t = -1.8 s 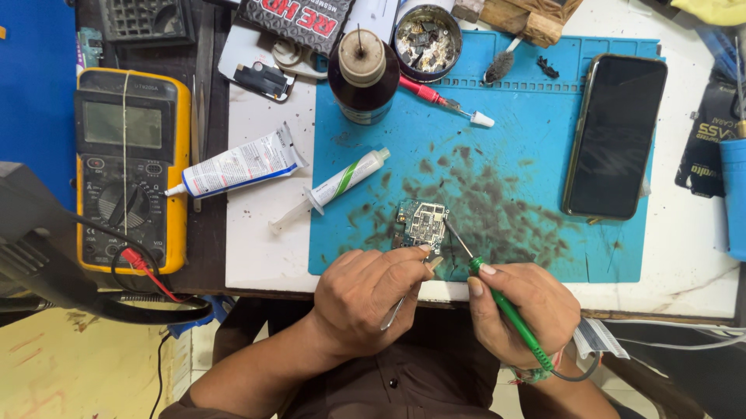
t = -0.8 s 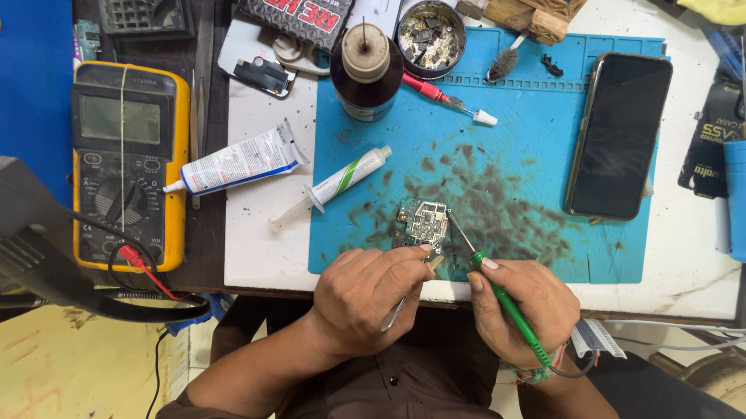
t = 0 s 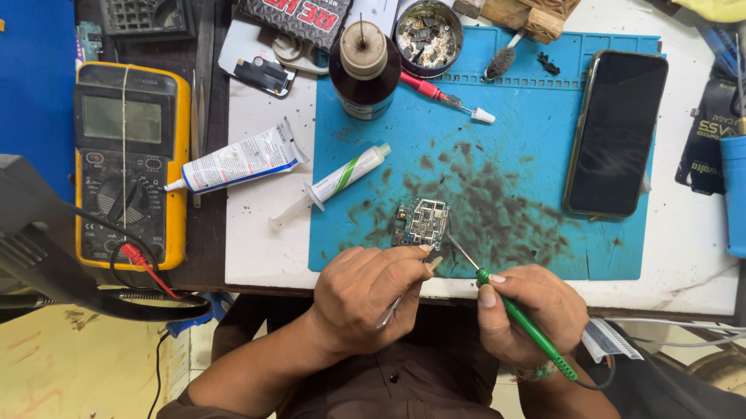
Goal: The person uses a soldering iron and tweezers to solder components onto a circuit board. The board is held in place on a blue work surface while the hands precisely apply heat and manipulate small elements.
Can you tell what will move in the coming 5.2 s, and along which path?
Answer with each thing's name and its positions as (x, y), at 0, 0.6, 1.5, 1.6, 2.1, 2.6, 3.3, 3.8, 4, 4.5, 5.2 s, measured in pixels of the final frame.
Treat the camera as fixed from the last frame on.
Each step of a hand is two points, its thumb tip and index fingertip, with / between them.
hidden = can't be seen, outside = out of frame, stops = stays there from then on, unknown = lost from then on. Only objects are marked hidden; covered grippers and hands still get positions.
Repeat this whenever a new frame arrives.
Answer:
left hand: (419, 273)/(422, 267) (421, 274)/(422, 269) (421, 273)/(422, 269) (420, 274)/(421, 269) (421, 275)/(420, 270) (423, 274)/(420, 269) (425, 273)/(421, 270) (423, 273)/(420, 270) (423, 273)/(421, 270) (425, 273)/(420, 270) (418, 277)/(408, 273)
right hand: (488, 279)/(501, 275) (479, 279)/(490, 280) (484, 280)/(499, 280) (485, 280)/(498, 280) (484, 281)/(497, 280) (486, 283)/(497, 282) (485, 287)/(497, 288) (485, 287)/(497, 288) (486, 288)/(499, 289) (484, 289)/(498, 292) (481, 271)/(487, 261)

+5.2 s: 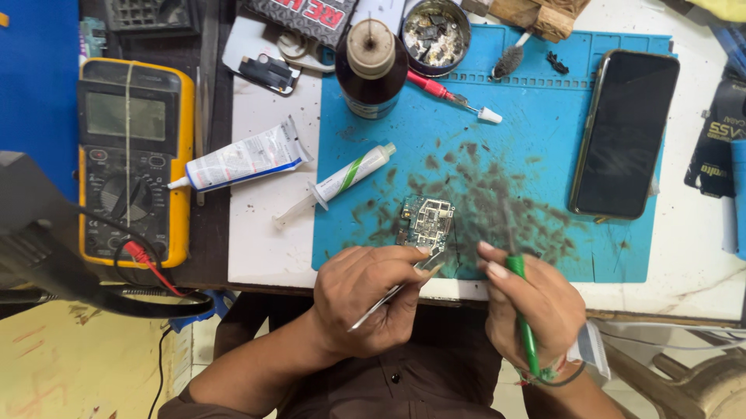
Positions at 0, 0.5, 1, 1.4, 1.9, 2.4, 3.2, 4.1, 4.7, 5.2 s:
green soldering iron: (520, 300) (470, 256) (525, 278) (510, 307) (512, 316) (509, 316) (507, 316) stops
metal tweezers: (394, 291) (369, 292) (383, 290) (394, 295) stops
small circuit board: (427, 223) (426, 226) (441, 220) stops
left hand: (424, 275)/(414, 270) (414, 274)/(391, 271) (407, 272)/(402, 269) (413, 276)/(409, 271) stops
right hand: (486, 271)/(493, 261) (433, 255)/(451, 213) (512, 282)/(537, 246) (490, 284)/(508, 273) (484, 285)/(505, 287) (482, 285)/(503, 287) (482, 286)/(501, 287) stops

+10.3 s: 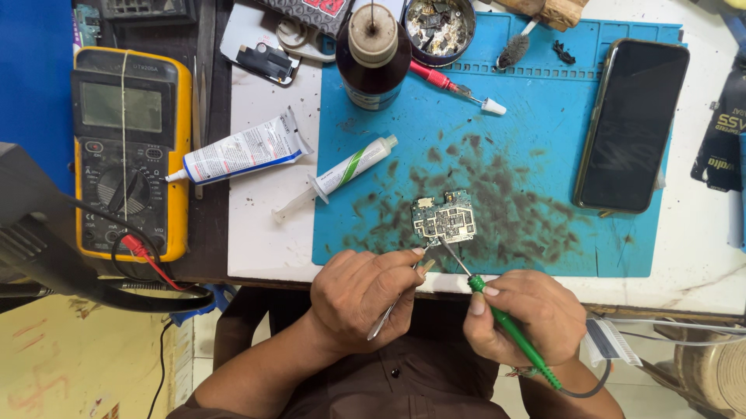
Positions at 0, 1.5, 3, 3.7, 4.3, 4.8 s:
green soldering iron: (504, 319) (509, 279) (502, 313) stops
right hand: (478, 287)/(495, 287) (489, 267)/(506, 234) (479, 284)/(491, 281) stops

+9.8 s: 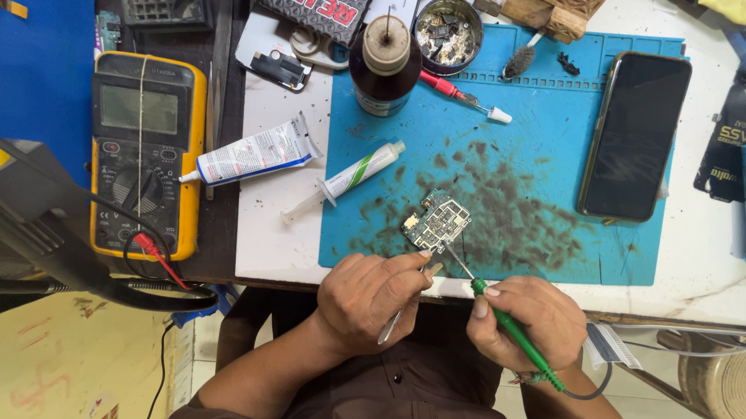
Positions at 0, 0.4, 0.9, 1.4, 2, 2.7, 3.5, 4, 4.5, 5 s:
green soldering iron: (505, 321) (525, 304) (515, 305) (513, 317) (509, 319) (507, 320) (504, 323) (504, 322) (506, 310) (515, 310)
right hand: (481, 292)/(496, 288) (499, 295)/(521, 276) (493, 287)/(514, 276) (490, 288)/(510, 287) (485, 289)/(504, 287) (482, 292)/(502, 290) (480, 293)/(498, 292) (482, 293)/(498, 292) (488, 288)/(503, 282) (486, 300)/(509, 284)

